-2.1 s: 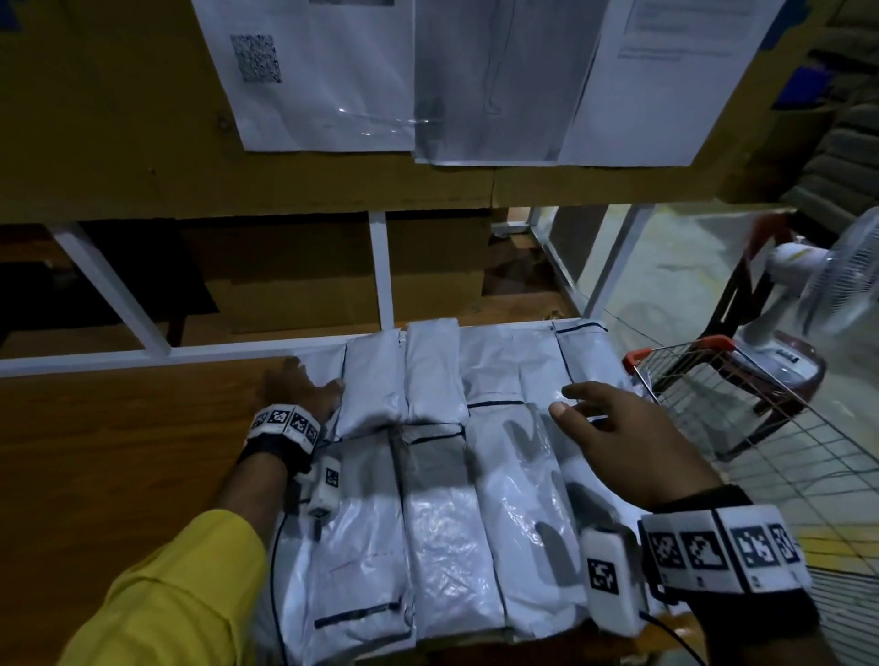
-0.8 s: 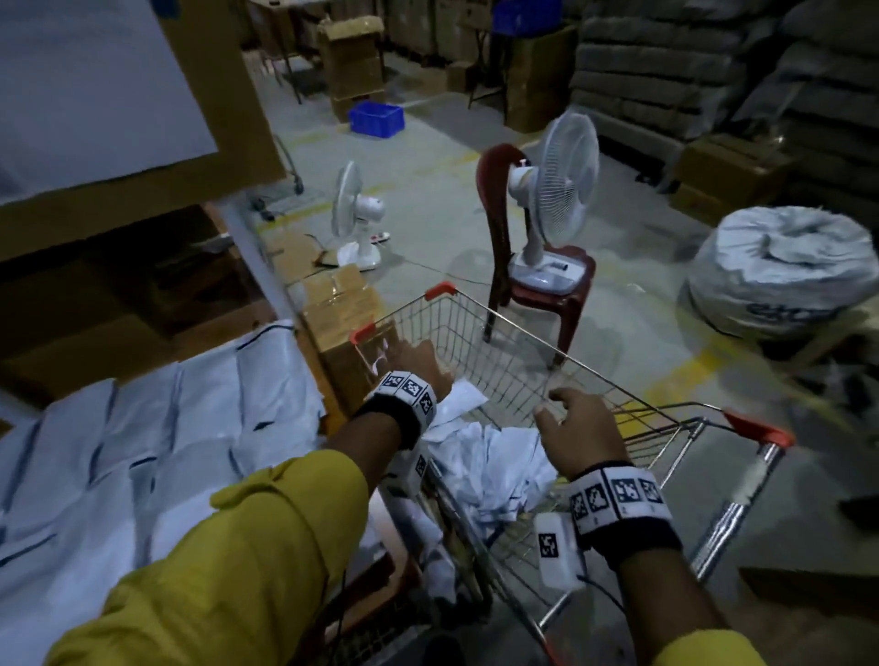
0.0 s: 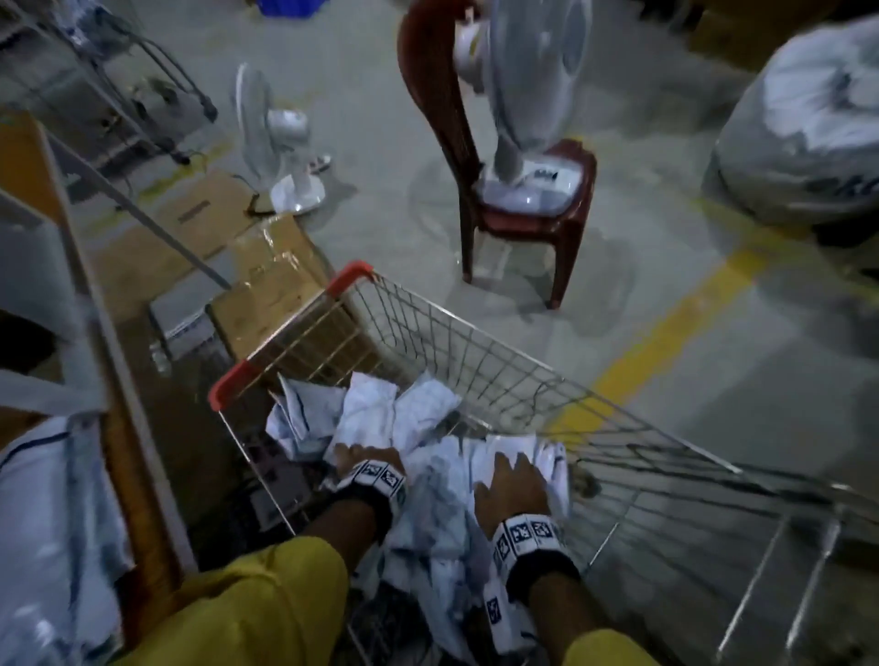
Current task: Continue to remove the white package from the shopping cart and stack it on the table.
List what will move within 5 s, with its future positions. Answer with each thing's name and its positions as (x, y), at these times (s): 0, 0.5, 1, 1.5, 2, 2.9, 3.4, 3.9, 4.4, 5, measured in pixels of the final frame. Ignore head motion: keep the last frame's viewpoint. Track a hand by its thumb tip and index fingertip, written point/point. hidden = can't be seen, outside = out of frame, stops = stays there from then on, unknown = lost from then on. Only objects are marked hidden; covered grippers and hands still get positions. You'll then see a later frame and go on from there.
white plastic package: (365, 416) (365, 416) (365, 416) (365, 416) (382, 429) (317, 458) outside outside outside outside
white plastic package: (511, 464) (511, 464) (511, 464) (535, 469) (530, 472) (514, 516) (218, 652) outside outside outside
left hand: (399, 470)/(392, 452) (412, 490)/(402, 461) (445, 506)/(419, 471) (447, 529)/(432, 475) (445, 468)/(418, 437) (325, 522)/(295, 441) outside outside outside outside
right hand: (477, 481)/(500, 452) (460, 530)/(505, 483) (502, 489)/(518, 468) (478, 512)/(537, 464) (495, 496)/(519, 461) (508, 506)/(527, 457) (250, 647)/(269, 527) outside/(232, 638) outside outside

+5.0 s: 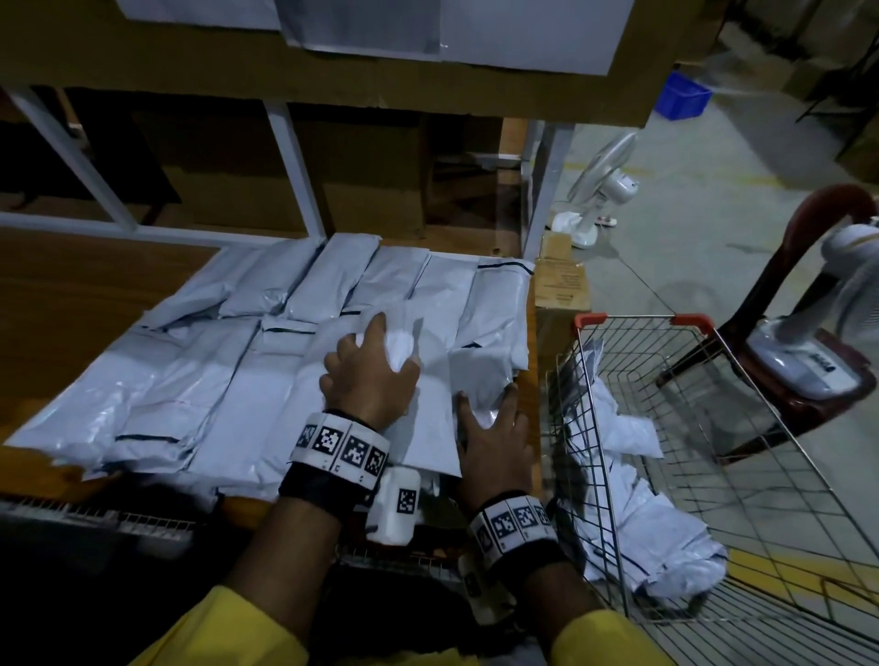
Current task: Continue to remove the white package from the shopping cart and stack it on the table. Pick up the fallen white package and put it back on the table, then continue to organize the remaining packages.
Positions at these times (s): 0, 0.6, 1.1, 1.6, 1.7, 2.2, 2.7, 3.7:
wire shopping cart with red corners: (707, 494) (707, 494) (707, 494) (707, 494) (707, 494) (721, 485) (716, 494) (695, 528)
white plastic package: (389, 350) (368, 376) (370, 372) (381, 258) (386, 207) (437, 279) (447, 274) (528, 403)
left hand: (418, 357)/(381, 315) (402, 400)/(376, 342) (403, 390)/(376, 335) (415, 271)/(372, 213) (423, 223)/(376, 168) (453, 289)/(427, 246) (479, 262)/(440, 240) (677, 580)/(676, 507)
right hand: (453, 435)/(462, 389) (444, 437)/(456, 387) (442, 435)/(455, 385) (483, 401)/(509, 370) (497, 393)/(514, 371) (559, 402)/(567, 391) (582, 401)/(587, 401) outside

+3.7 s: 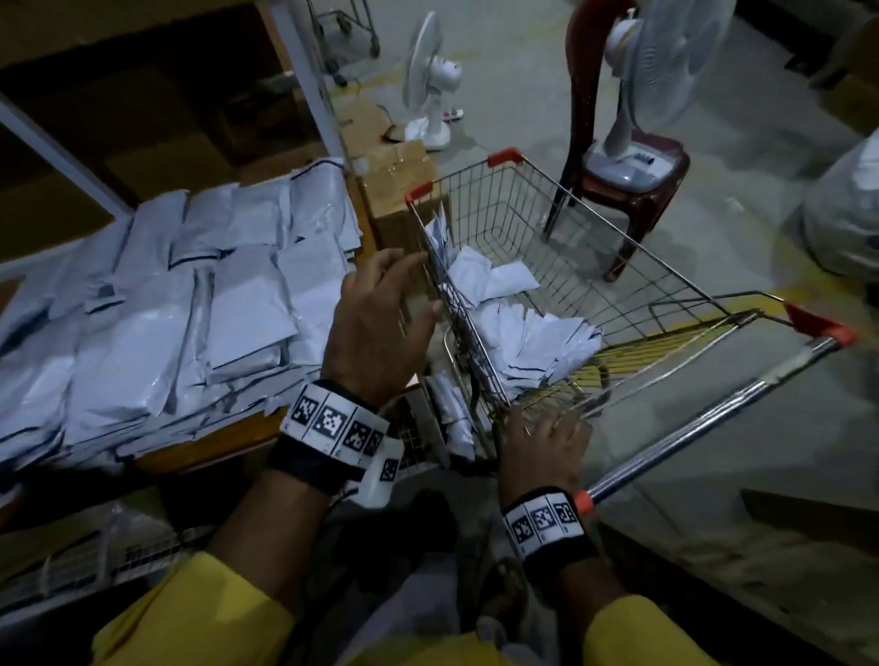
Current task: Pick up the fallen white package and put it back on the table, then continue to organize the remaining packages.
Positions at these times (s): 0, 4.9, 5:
wire shopping cart with red corners: (556, 316) (554, 282) (554, 282)
right hand: (518, 440)/(521, 402) (499, 455)/(502, 450) (508, 461)/(510, 457)

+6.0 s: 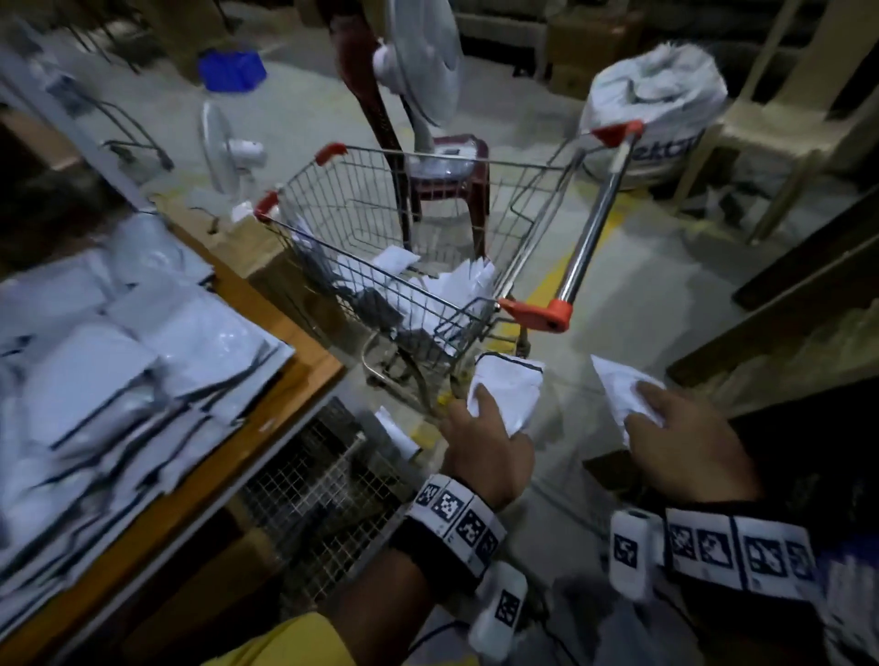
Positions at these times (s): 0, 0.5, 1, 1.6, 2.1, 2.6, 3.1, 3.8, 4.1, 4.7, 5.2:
white package with black stripe: (505, 394) (310, 314) outside outside outside outside outside stops
white plastic package: (630, 398) (484, 353) (160, 275) (178, 298) (163, 307) (158, 305) (178, 310) stops
left hand: (524, 435)/(478, 386) (216, 389)/(177, 288) outside outside outside outside outside outside (260, 177)/(226, 142) (374, 127)/(350, 121) (391, 220)/(370, 226)
right hand: (629, 410)/(634, 386) (485, 382)/(456, 359) (88, 336)/(126, 251) (147, 324)/(158, 284) (158, 312)/(144, 260) (141, 300)/(142, 259) (130, 290)/(150, 255) (311, 293)/(318, 253) (433, 205)/(441, 186) (443, 142)/(446, 123) (422, 218)/(432, 215)

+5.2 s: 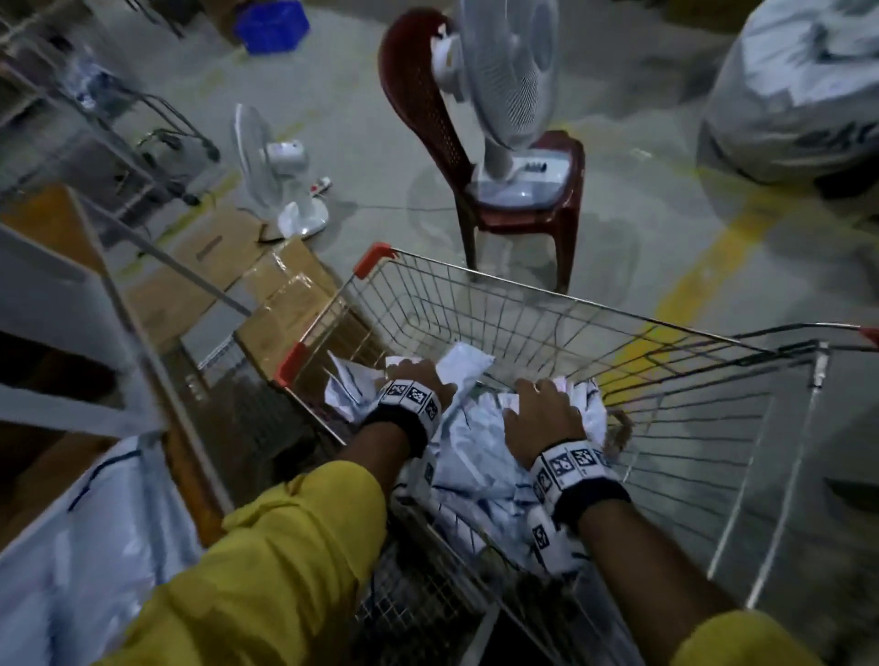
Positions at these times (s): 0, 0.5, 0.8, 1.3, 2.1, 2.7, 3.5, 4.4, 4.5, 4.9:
white plastic package: hidden (411, 379) (414, 381) (419, 365) (234, 417) outside outside outside outside outside
white plastic package: (556, 409) (556, 409) (556, 409) (548, 400) (511, 413) outside outside outside outside outside
left hand: (460, 380)/(428, 370) (441, 409)/(405, 378) (444, 413)/(409, 381) (446, 369)/(417, 364) (257, 483)/(199, 416) unknown
right hand: (507, 404)/(520, 383) (496, 465)/(534, 430) (536, 454)/(537, 414) (518, 417)/(538, 398) (513, 533)/(508, 423) outside outside outside outside outside

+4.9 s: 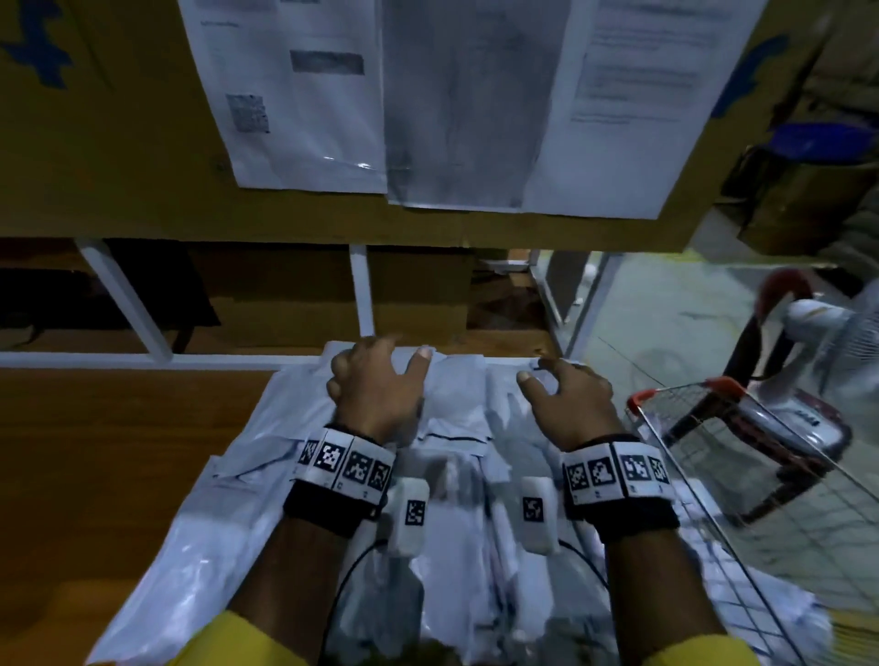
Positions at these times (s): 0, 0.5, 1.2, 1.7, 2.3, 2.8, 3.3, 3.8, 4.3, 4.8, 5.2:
white plastic package: (728, 445) (728, 445) (728, 445) (728, 445) (711, 425) (715, 451) (808, 427) outside outside outside (266, 634)
white plastic package: (682, 498) (682, 498) (682, 498) (682, 498) (687, 513) (699, 531) (762, 514) (858, 492) (846, 464) (755, 504) (587, 457)
left hand: (429, 343)/(410, 340) outside/(833, 445) (813, 468)/(780, 441) (682, 448)/(674, 436) (680, 458)/(677, 452) (667, 465)/(662, 445) (763, 443)/(752, 438) (827, 433)/(795, 422) (784, 481)/(763, 480) (577, 656)/(518, 590) (287, 617)/(245, 554)
right hand: (528, 373)/(546, 365) outside outside (727, 497)/(731, 502) (667, 512)/(675, 514) (709, 541)/(725, 535) (796, 510)/(791, 509) outside outside outside/(849, 568) (620, 587)/(614, 503)

